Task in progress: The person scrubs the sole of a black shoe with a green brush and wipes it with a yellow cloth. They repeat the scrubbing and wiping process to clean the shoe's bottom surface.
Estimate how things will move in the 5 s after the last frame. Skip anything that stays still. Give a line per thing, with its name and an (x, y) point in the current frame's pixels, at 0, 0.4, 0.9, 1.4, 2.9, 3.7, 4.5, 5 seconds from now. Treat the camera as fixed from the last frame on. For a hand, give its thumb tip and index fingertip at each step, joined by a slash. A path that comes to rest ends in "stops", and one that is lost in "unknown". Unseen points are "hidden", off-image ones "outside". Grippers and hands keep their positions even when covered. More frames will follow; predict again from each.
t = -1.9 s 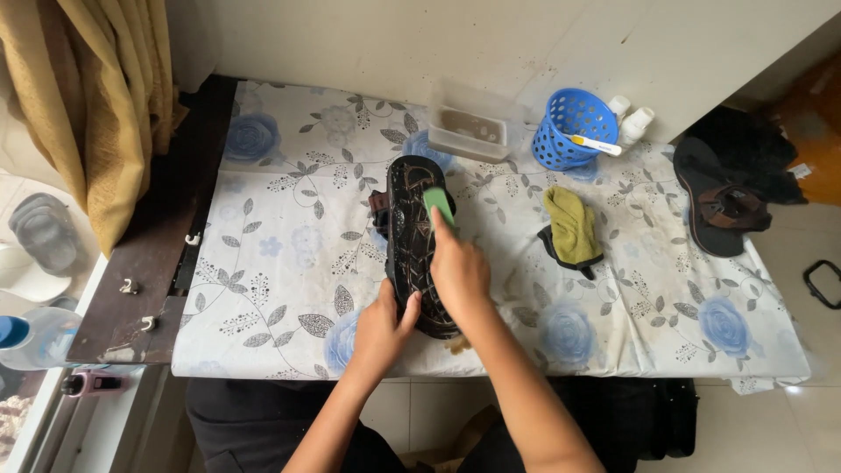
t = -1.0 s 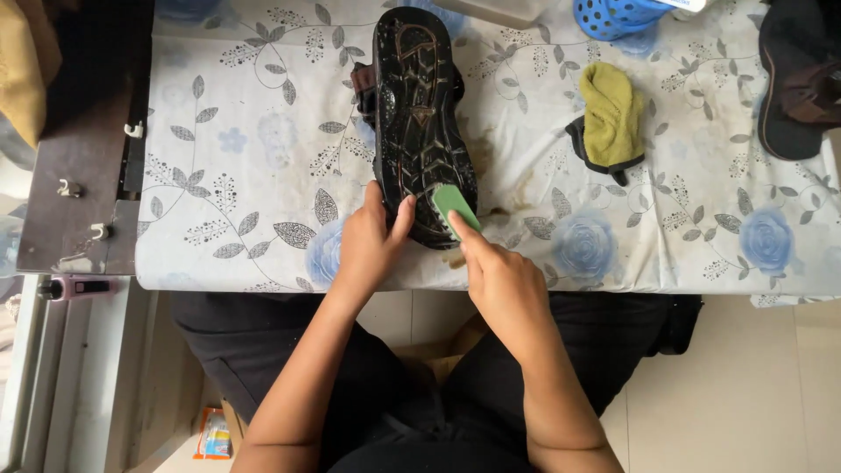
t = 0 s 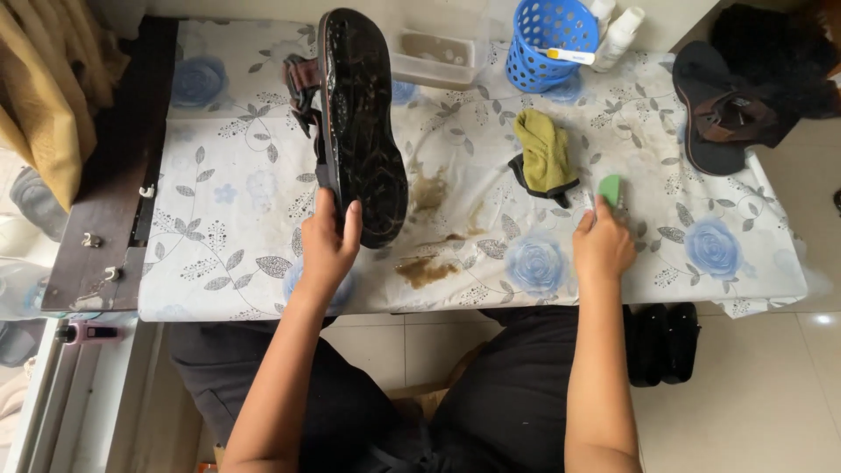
black sandal with brown straps: (356, 131) (348, 105) (366, 114) (350, 120) (219, 101) (221, 104) (220, 108) (232, 109)
yellow cloth with dark trim: (543, 155) (528, 146) (456, 152) (401, 221) (367, 220) (458, 237) (565, 263) (495, 203)
left hand: (355, 205)/(342, 213) (339, 187)/(329, 194) (356, 192)/(345, 201) (343, 187)/(339, 190) (245, 191)/(247, 197) (249, 191)/(249, 196) (244, 189)/(244, 195) (248, 193)/(251, 201)
right hand: (589, 213)/(596, 199) (522, 165)/(544, 130) (487, 167)/(491, 126) (412, 258)/(383, 235) (373, 254)/(346, 238) (435, 268)/(422, 235) (576, 261)/(576, 238) (473, 234)/(465, 211)

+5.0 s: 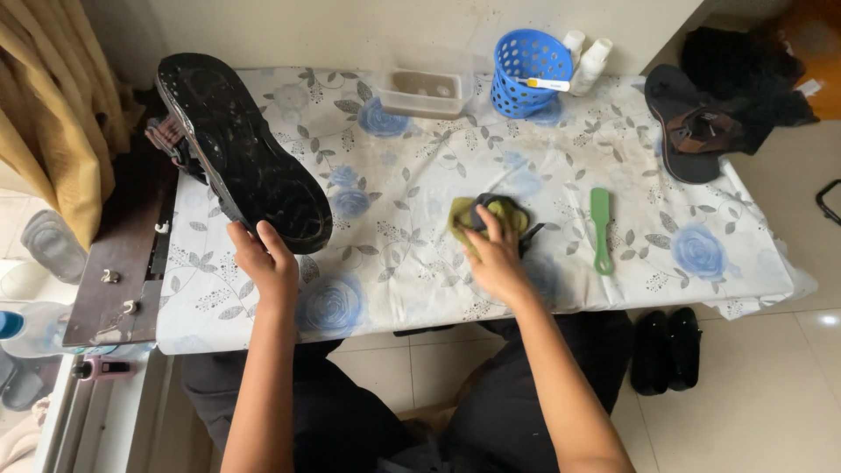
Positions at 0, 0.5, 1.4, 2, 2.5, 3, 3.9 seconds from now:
black sandal with brown straps: (244, 152) (324, 160) (187, 123) (264, 132) (228, 128) (216, 147) (198, 158)
yellow cloth with dark trim: (489, 223) (453, 233) (343, 247) (362, 266) (349, 263) (359, 319) (282, 327)
left hand: (260, 227)/(262, 234) (319, 227)/(320, 232) (239, 228)/(237, 233) (309, 248)/(294, 262) (267, 246)/(256, 240) (199, 237)/(216, 234) (176, 265)/(196, 263)
right hand: (470, 253)/(461, 232) (472, 219)/(456, 212) (333, 296)/(318, 280) (387, 303)/(375, 265) (351, 298)/(351, 237) (362, 352)/(347, 340) (274, 327)/(254, 324)

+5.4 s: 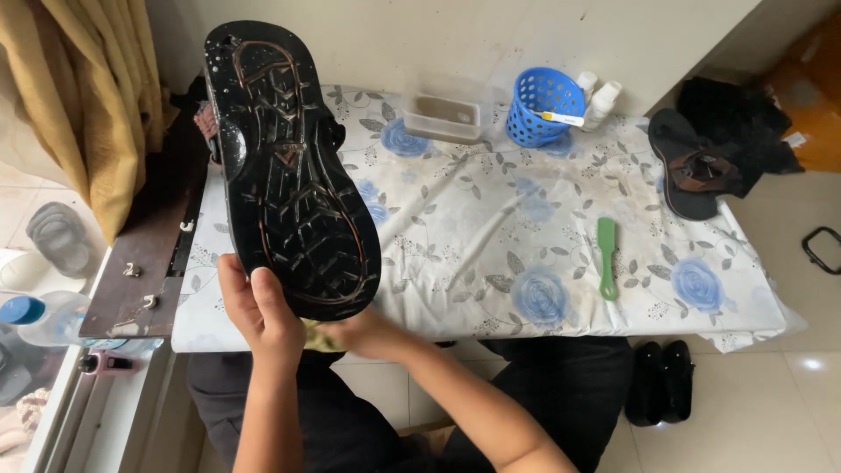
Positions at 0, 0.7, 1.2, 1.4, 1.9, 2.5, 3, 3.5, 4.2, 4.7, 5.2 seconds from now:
black sandal with brown straps: (290, 168) (425, 221) (423, 221) (424, 220) (420, 217) (421, 221) (414, 218) (416, 223) stops
green scrub brush: (607, 255) (610, 250) (577, 186) (504, 119) (470, 104) (445, 194) (427, 221) (425, 211) (428, 185) (435, 155) (440, 159)
yellow cloth with dark trim: (322, 336) (539, 222) stops
left hand: (247, 271)/(259, 272) (391, 245)/(399, 251) (395, 257)/(393, 272) (398, 258)/(394, 271) (409, 265)/(385, 276) (400, 259)/(391, 273) (395, 259)/(386, 271) (397, 260)/(388, 273) (400, 264)/(389, 275) stops
right hand: (311, 333)/(298, 286) (585, 276)/(610, 261) (576, 213)/(581, 197) (513, 138)/(511, 130) (485, 112)/(481, 109) (464, 227)/(455, 205) (430, 245)/(431, 235) (427, 234)/(428, 223) (431, 205)/(430, 196) (436, 172)/(438, 166) (443, 179)/(440, 168)

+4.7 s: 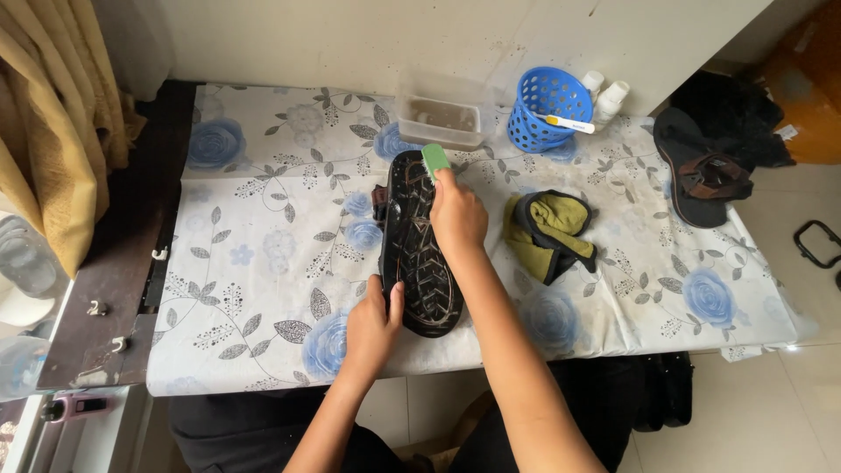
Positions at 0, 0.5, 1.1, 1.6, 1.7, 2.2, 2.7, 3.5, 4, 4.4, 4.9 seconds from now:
green scrub brush: (438, 168) (445, 173) (432, 181) (423, 229) (418, 187) (413, 243) (414, 235) (442, 274) (448, 247) (438, 225) (442, 281)
left hand: (400, 286)/(388, 298) (402, 287)/(388, 299) (403, 289)/(388, 300) (406, 288)/(388, 299) (403, 287)/(388, 300) (407, 291)/(389, 302) (405, 292)/(388, 304) (404, 290)/(387, 299) (403, 285)/(388, 290) (424, 294)/(386, 290) (424, 298)/(387, 295)
right hand: (437, 184)/(439, 177) (445, 192)/(442, 180) (432, 207)/(430, 195) (425, 252)/(424, 236) (421, 213)/(419, 196) (419, 274)/(413, 248) (422, 265)/(413, 242) (449, 303)/(443, 276) (450, 272)/(443, 253) (441, 244)/(435, 225) (446, 312)/(441, 286)

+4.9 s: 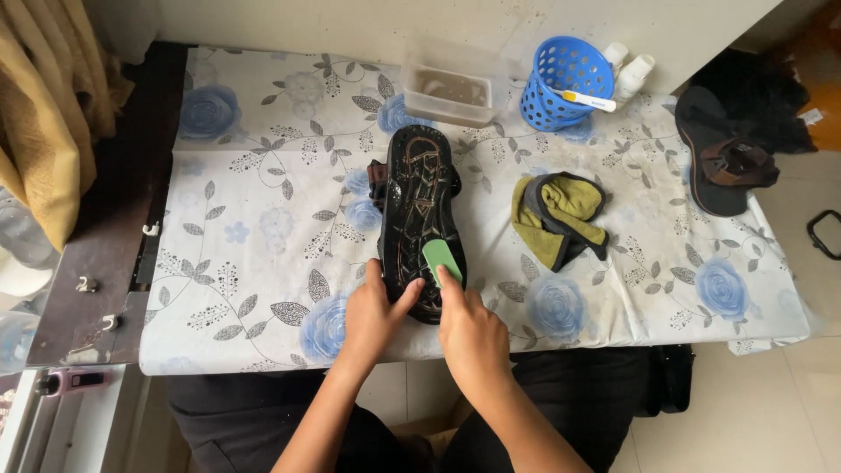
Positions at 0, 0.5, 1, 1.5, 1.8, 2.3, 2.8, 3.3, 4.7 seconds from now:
black sandal with brown straps: (419, 223) (412, 240) (392, 241) (409, 251) (416, 264) (418, 269) (415, 266) (411, 268) (408, 256)
green scrub brush: (444, 267) (465, 85) (484, 96) (491, 103) (510, 207) (478, 237) (494, 222) (443, 269) (440, 267)
left hand: (425, 283)/(387, 278) (403, 298)/(369, 300) (407, 290)/(326, 239) (402, 319)/(373, 211) (405, 328)/(399, 241) (409, 324)/(399, 244) (409, 320)/(390, 239) (415, 324)/(382, 240) (412, 314)/(380, 227)
right hand: (447, 299)/(443, 272) (468, 99)/(469, 77) (500, 109)/(491, 101) (508, 117)/(497, 103) (522, 213)/(521, 212) (478, 234)/(507, 252) (504, 220)/(514, 248) (449, 267)/(466, 288) (453, 246)/(467, 257)

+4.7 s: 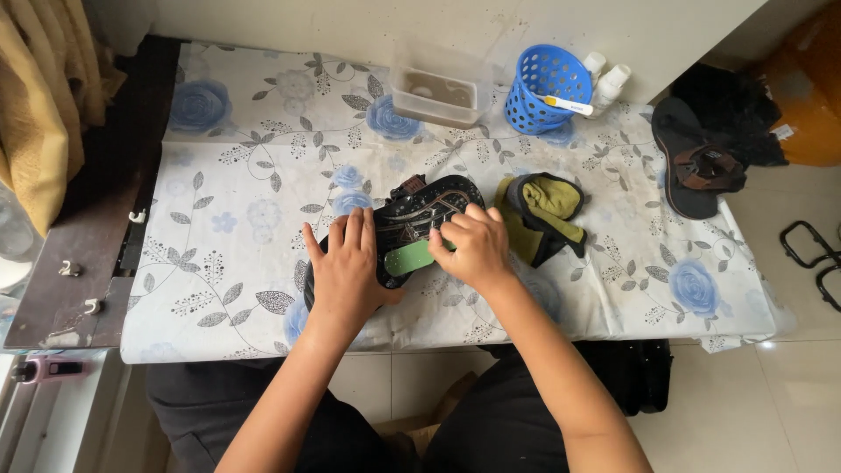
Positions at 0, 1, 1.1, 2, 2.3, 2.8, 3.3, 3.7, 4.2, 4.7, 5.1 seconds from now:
black sandal with brown straps: (392, 242) (401, 238) (401, 238) (394, 236) (396, 233) (402, 243) (410, 242) (410, 243) (406, 243) stops
green scrub brush: (423, 254) (421, 271) (452, 250) (426, 253) (407, 266) (457, 251) (486, 208) (481, 187) (436, 221) (424, 266) (421, 271)
left hand: (395, 299)/(365, 213) (399, 296)/(371, 211) (397, 295)/(372, 211) (401, 295)/(366, 211) (398, 296)/(366, 210) (407, 300)/(374, 218) (406, 302)/(381, 221) (410, 303)/(381, 221) (413, 303)/(378, 222) (416, 303)/(373, 219) (412, 297)/(371, 219)
right hand: (435, 233)/(449, 244) (424, 275)/(446, 279) (448, 257)/(473, 260) (415, 275)/(447, 273) (397, 287)/(426, 283) (445, 269)/(474, 274) (474, 222)/(499, 228) (472, 201)/(494, 210) (424, 238)/(450, 240) (417, 286)/(444, 285) (414, 291)/(439, 287)

